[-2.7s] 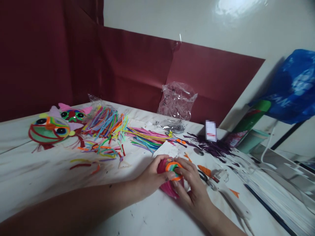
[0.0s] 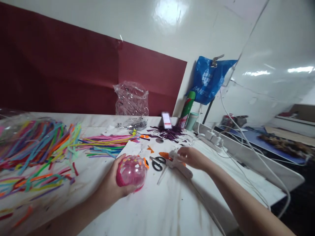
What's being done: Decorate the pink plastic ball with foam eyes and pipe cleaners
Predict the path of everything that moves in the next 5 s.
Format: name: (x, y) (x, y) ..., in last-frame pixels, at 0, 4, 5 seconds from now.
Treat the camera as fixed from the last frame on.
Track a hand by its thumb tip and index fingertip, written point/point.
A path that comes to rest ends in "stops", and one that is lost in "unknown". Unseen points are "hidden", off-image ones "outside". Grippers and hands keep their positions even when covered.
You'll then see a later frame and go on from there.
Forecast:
white hot glue gun: (178, 165) (147, 208) (143, 212)
right hand: (178, 153)/(178, 156) (153, 224)/(148, 211) (155, 222)/(148, 216)

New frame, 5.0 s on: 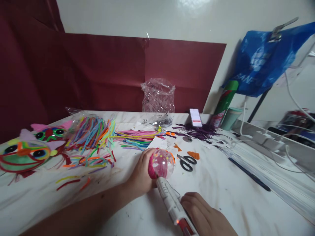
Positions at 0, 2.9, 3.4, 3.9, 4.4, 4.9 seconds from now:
right hand: (190, 218)/(180, 211) (193, 213)/(185, 212) (193, 216)/(186, 214) (192, 215)/(184, 212) (193, 217)/(185, 213) (194, 215)/(183, 212)

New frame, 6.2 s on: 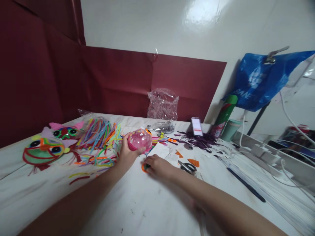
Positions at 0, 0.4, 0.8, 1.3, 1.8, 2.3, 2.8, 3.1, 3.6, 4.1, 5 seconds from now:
pink plastic ball: (139, 141) (145, 151) (156, 162) (157, 163) (156, 163) (155, 163) (155, 164) (156, 163) (156, 163) (159, 163) (158, 161)
orange and green foam eye: (145, 167) (154, 178) (163, 162) (161, 163) (158, 164) (158, 164) (157, 162) (154, 160) (153, 161) (156, 161) (152, 156)
left hand: (144, 147)/(132, 134) (150, 158)/(139, 140) (160, 175)/(153, 150) (160, 176)/(155, 151) (161, 176)/(154, 151) (161, 177)/(155, 152) (157, 163)/(153, 152) (154, 161)/(151, 151) (153, 161)/(150, 149) (154, 164)/(159, 154) (151, 157)/(154, 151)
right hand: (150, 169)/(144, 169) (158, 177)/(155, 176) (162, 158)/(162, 157) (160, 159)/(158, 161) (160, 160)/(157, 160) (161, 161)/(158, 161) (169, 156)/(167, 156) (164, 171)/(164, 152) (157, 162)/(160, 153) (159, 161)/(161, 153) (168, 161)/(163, 158)

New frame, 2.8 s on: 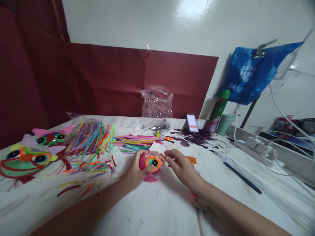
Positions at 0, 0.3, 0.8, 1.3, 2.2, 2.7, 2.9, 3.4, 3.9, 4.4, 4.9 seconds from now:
orange and green foam eye: (154, 163) (150, 162) (149, 162) (152, 162) (147, 157) (149, 157) (150, 158) stops
left hand: (153, 165)/(148, 153) (150, 163)/(146, 152) (149, 163)/(145, 150) (150, 166)/(155, 155) (147, 159)/(150, 152) (149, 160)/(152, 152) (150, 160)/(153, 152) (148, 158)/(155, 151) (151, 163)/(155, 150) (149, 161)/(152, 148) (150, 160)/(154, 149)
right hand: (165, 156)/(163, 156) (161, 172)/(160, 152) (153, 164)/(156, 153) (155, 162)/(157, 153) (164, 162)/(159, 158) (165, 163)/(159, 151) (164, 168)/(154, 154) (165, 167)/(153, 154) stops

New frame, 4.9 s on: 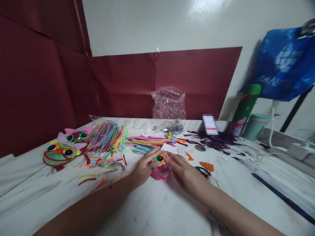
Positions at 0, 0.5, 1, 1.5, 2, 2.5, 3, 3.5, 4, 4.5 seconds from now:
orange and green foam eye: (159, 159) (159, 159) (158, 160) (161, 161) (164, 162) (165, 164) (168, 164) (152, 154) (152, 154) (154, 155)
left hand: (158, 161)/(162, 151) (160, 165)/(163, 153) (160, 165)/(162, 154) (165, 175)/(163, 156) (157, 158)/(161, 153) (159, 162)/(160, 153) (161, 161)/(161, 153) (149, 153)/(154, 148) (152, 155)/(155, 149) (154, 156)/(157, 149)
right hand: (174, 169)/(161, 157) (175, 169)/(161, 155) (171, 171)/(159, 159) (157, 181)/(155, 169) (165, 177)/(159, 168) (169, 178)/(157, 170) (171, 176)/(174, 152) (176, 172)/(173, 155) (178, 172)/(172, 157) (179, 173)/(173, 158)

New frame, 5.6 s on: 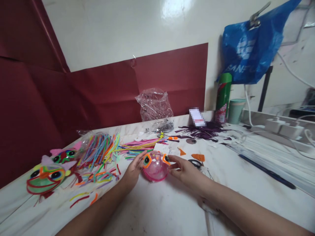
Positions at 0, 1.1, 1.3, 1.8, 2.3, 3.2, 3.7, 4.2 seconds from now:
orange and green foam eye: (147, 161) (147, 160) (147, 160) (147, 161) (147, 161) (135, 159) (138, 161) (143, 167)
left hand: (143, 161)/(146, 150) (144, 161)/(146, 151) (144, 160)/(147, 152) (140, 158)/(147, 151) (145, 165)/(140, 149) (145, 175)/(153, 159) (150, 179)/(151, 151) (153, 187)/(150, 151)
right hand: (168, 171)/(163, 159) (169, 172)/(164, 158) (168, 171)/(164, 158) (169, 170)/(165, 157) (169, 170)/(166, 157) (162, 176)/(159, 157) (160, 178)/(160, 155) (164, 182)/(162, 158)

